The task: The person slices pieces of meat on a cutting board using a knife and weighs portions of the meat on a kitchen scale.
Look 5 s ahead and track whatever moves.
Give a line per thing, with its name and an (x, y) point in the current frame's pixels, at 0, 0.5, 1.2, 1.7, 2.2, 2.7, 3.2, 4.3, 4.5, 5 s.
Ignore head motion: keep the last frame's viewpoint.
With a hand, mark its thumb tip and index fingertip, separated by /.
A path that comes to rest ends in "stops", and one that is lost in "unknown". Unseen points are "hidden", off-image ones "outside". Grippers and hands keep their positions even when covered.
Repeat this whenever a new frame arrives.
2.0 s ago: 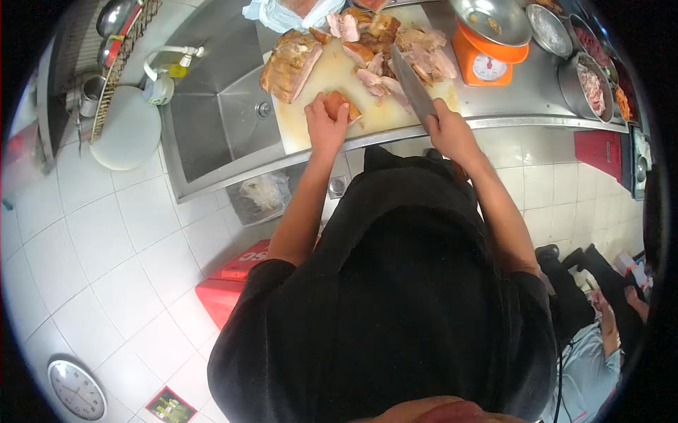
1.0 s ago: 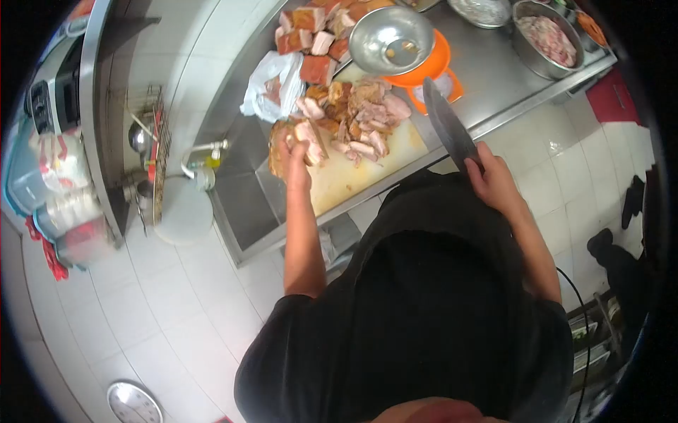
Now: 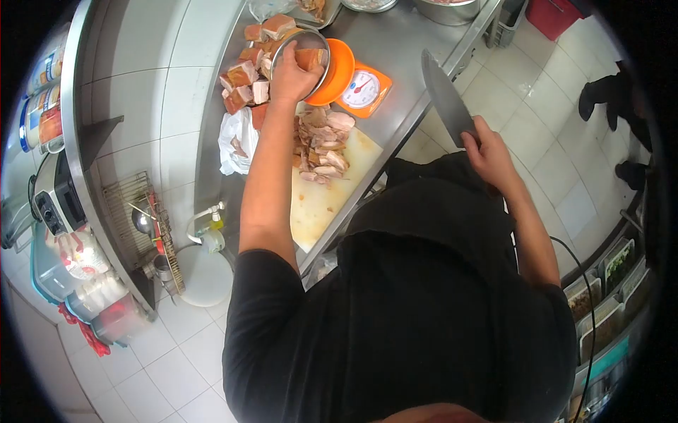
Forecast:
large kitchen knife: (450, 106) (446, 106) (436, 109) (405, 122) (386, 154) (375, 171) (380, 168) (318, 182) (311, 187) (295, 192)
small roast pork block: (309, 60) (310, 59) (253, 94) (263, 176) (282, 210) (285, 213) (302, 209) (308, 198) stops
left hand: (318, 66)/(291, 43) (321, 64)/(288, 39) (233, 102)/(232, 78) (249, 182)/(245, 166) (268, 220)/(267, 204) (277, 217)/(273, 209) (294, 205)/(294, 207) (299, 204)/(286, 204) (296, 205)/(285, 204) (296, 197)/(292, 195)
right hand: (464, 135)/(473, 132) (461, 134)/(469, 129) (450, 135)/(458, 132) (424, 145)/(431, 141) (408, 168)/(411, 163) (399, 178)/(401, 171) (404, 175)/(406, 169) (335, 183)/(331, 172) (324, 187)/(321, 177) (309, 192)/(301, 182)

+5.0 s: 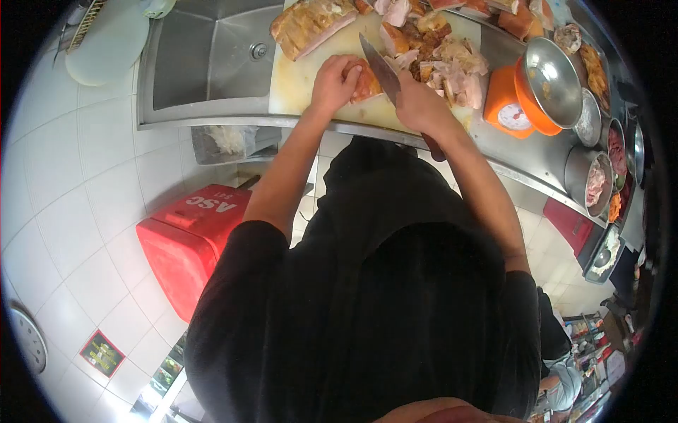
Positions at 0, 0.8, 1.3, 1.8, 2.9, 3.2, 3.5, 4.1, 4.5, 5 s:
large kitchen knife: (385, 74) (374, 63) (373, 67) (382, 78) (416, 62) (440, 82) (446, 95) (454, 116) (467, 132) (483, 154)
small roast pork block: (363, 80) (367, 83) (366, 82) (367, 82) (363, 83) (367, 82) (378, 75) (354, 76) (447, 47) (571, 93)
left hand: (358, 69)/(356, 60) (361, 69)/(360, 61) (359, 67)/(358, 61) (359, 66)/(359, 59) (354, 72)/(345, 56) (371, 75)/(352, 52) (388, 87)/(370, 52) (356, 75)/(345, 58) (448, 52)/(446, 14) (569, 100)/(584, 79)
right hand: (406, 101)/(402, 77) (387, 76)/(388, 72) (388, 81)/(386, 73) (396, 92)/(394, 78) (427, 92)/(431, 79) (444, 111)/(452, 101) (447, 128)/(456, 121) (456, 147)/(464, 137) (467, 165)/(473, 159) (481, 185)/(484, 179)

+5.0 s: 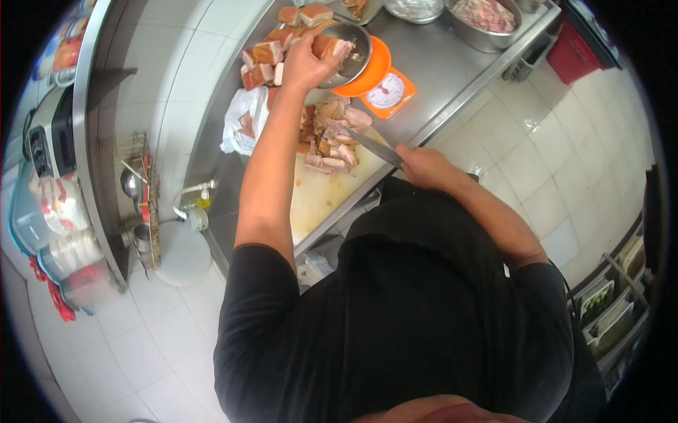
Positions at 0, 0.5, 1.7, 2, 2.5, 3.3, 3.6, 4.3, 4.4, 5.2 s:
large kitchen knife: (378, 149) (390, 151) (371, 153) (366, 151) (327, 172) (299, 197) (306, 178) (291, 185) (280, 197) (281, 199)
small roast pork block: (332, 50) (347, 53) (246, 52) (237, 83) hidden hidden hidden hidden hidden hidden
large roast pork slab: (265, 187) (265, 187) (265, 187) (265, 187) (264, 179) (271, 200) (266, 204) (276, 204) (281, 203) (286, 195)
left hand: (335, 55)/(318, 31) (351, 61)/(335, 35) (237, 49)/(227, 59) (227, 73)/(223, 73) (256, 173)/(258, 175) (271, 203)/(269, 203) (269, 205)/(262, 204) (277, 215)/(266, 208) (281, 213)/(273, 205) (285, 206)/(279, 199)
right hand: (406, 164)/(406, 157) (419, 167)/(415, 159) (394, 166)/(395, 157) (384, 164)/(385, 154) (346, 173)/(344, 165) (310, 200)/(313, 196) (318, 183)/(318, 177) (305, 197)/(306, 190) (296, 203)/(295, 197) (298, 203)/(295, 200)

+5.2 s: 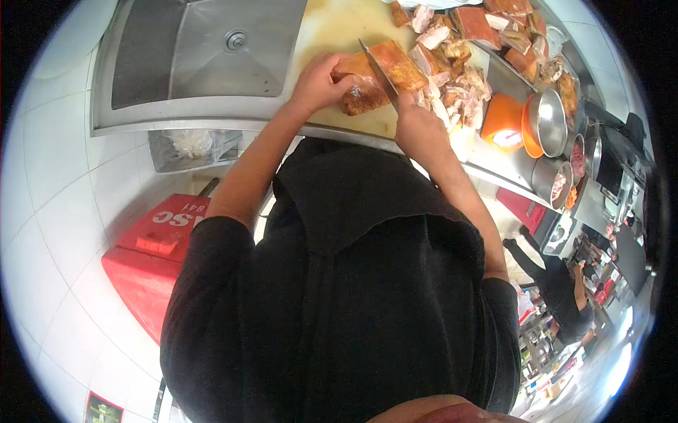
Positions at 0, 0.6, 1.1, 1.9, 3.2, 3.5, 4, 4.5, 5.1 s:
large kitchen knife: (383, 80) (377, 69) (366, 62) (380, 78) (388, 74) (398, 115) (399, 114) (384, 107) (387, 105)
large roast pork slab: (379, 77) (377, 74) (383, 65) (386, 76) (386, 35) stops
square skin-on pork portion: hidden hidden hidden hidden (351, 92) (347, 101) (359, 104) stops
left hand: (355, 80)/(348, 60) (359, 76)/(351, 57) (358, 76)/(350, 55) (353, 78)/(348, 57) (345, 83)/(335, 64) (335, 97)/(317, 84) (339, 97)/(330, 86) (359, 95)/(355, 82) (352, 86)/(354, 79)
right hand: (409, 118)/(408, 110) (398, 103)/(400, 86) (377, 91)/(386, 74) (401, 122)/(401, 103) (414, 108)/(411, 78) (411, 147)/(416, 139) (413, 147)/(420, 139) (402, 143)/(406, 133) (407, 140)/(406, 126)

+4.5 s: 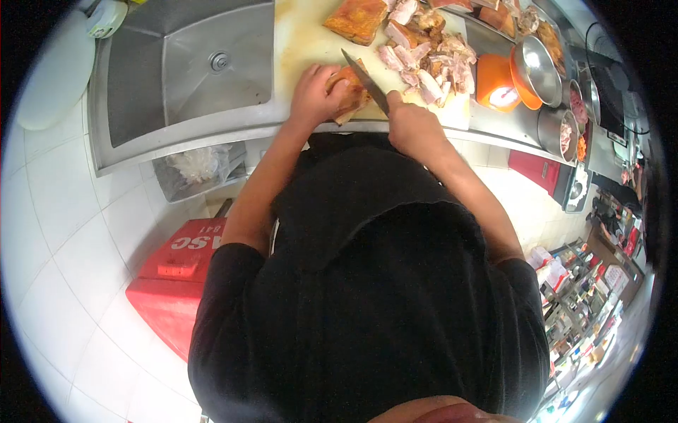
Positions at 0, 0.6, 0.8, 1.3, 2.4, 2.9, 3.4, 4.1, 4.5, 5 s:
large kitchen knife: (371, 87) (372, 84) (372, 84) (371, 82) (359, 74) (436, 93) (471, 121) (478, 111) (452, 115) (422, 94)
square skin-on pork portion: (349, 92) (349, 93) (345, 93) (350, 95) (354, 97) (375, 106) (404, 109) (404, 109) (386, 100) (396, 93)
pork end slice: hidden hidden hidden hidden hidden (401, 65) (399, 69) outside outside outside
left hand: (344, 81)/(338, 70) (335, 74)/(336, 68) (325, 66)/(325, 60) (346, 77)/(343, 67) (345, 78)/(344, 66) (364, 81)/(364, 54) (391, 77)/(407, 61) (407, 6)/outside (339, 79)/(330, 69) (340, 86)/(323, 77)
right hand: (397, 118)/(399, 108) (400, 113)/(397, 100) (399, 111)/(397, 100) (395, 102)/(396, 95) (381, 102)/(379, 87) (443, 121)/(448, 114) (473, 148)/(480, 144) (481, 139)/(488, 135) (466, 140)/(469, 133) (441, 118)/(440, 113)

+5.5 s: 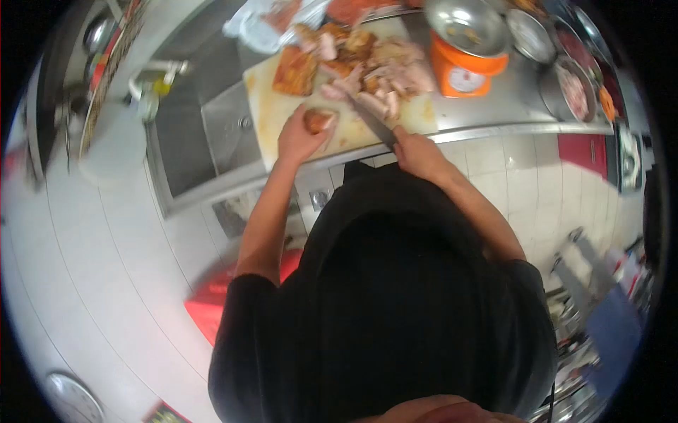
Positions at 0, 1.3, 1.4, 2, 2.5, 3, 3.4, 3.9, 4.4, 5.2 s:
large kitchen knife: (375, 125) (447, 135) (445, 137) (444, 135) (423, 128) (348, 116) (315, 119) (308, 119) (310, 116) (295, 116)
square skin-on pork portion: (320, 122) (525, 53) (527, 54) (527, 53) (460, 51) (295, 137) (285, 136) (288, 130) (286, 126) (283, 137)
left hand: (327, 128)/(306, 103) (479, 44)/(474, 6) (479, 45)/(476, 6) (484, 45)/(475, 5) (406, 53)/(377, 8) (317, 137)/(293, 113) (300, 138)/(287, 126) (303, 135)/(291, 124) (312, 133)/(294, 118) (315, 133)/(298, 119)
right hand: (398, 147)/(401, 140) (464, 164)/(461, 155) (462, 165)/(461, 155) (462, 165)/(459, 154) (444, 153)/(445, 145) (373, 134)/(374, 122) (341, 134)/(341, 125) (338, 139)/(336, 130) (334, 131)/(334, 122) (317, 127)/(322, 119)

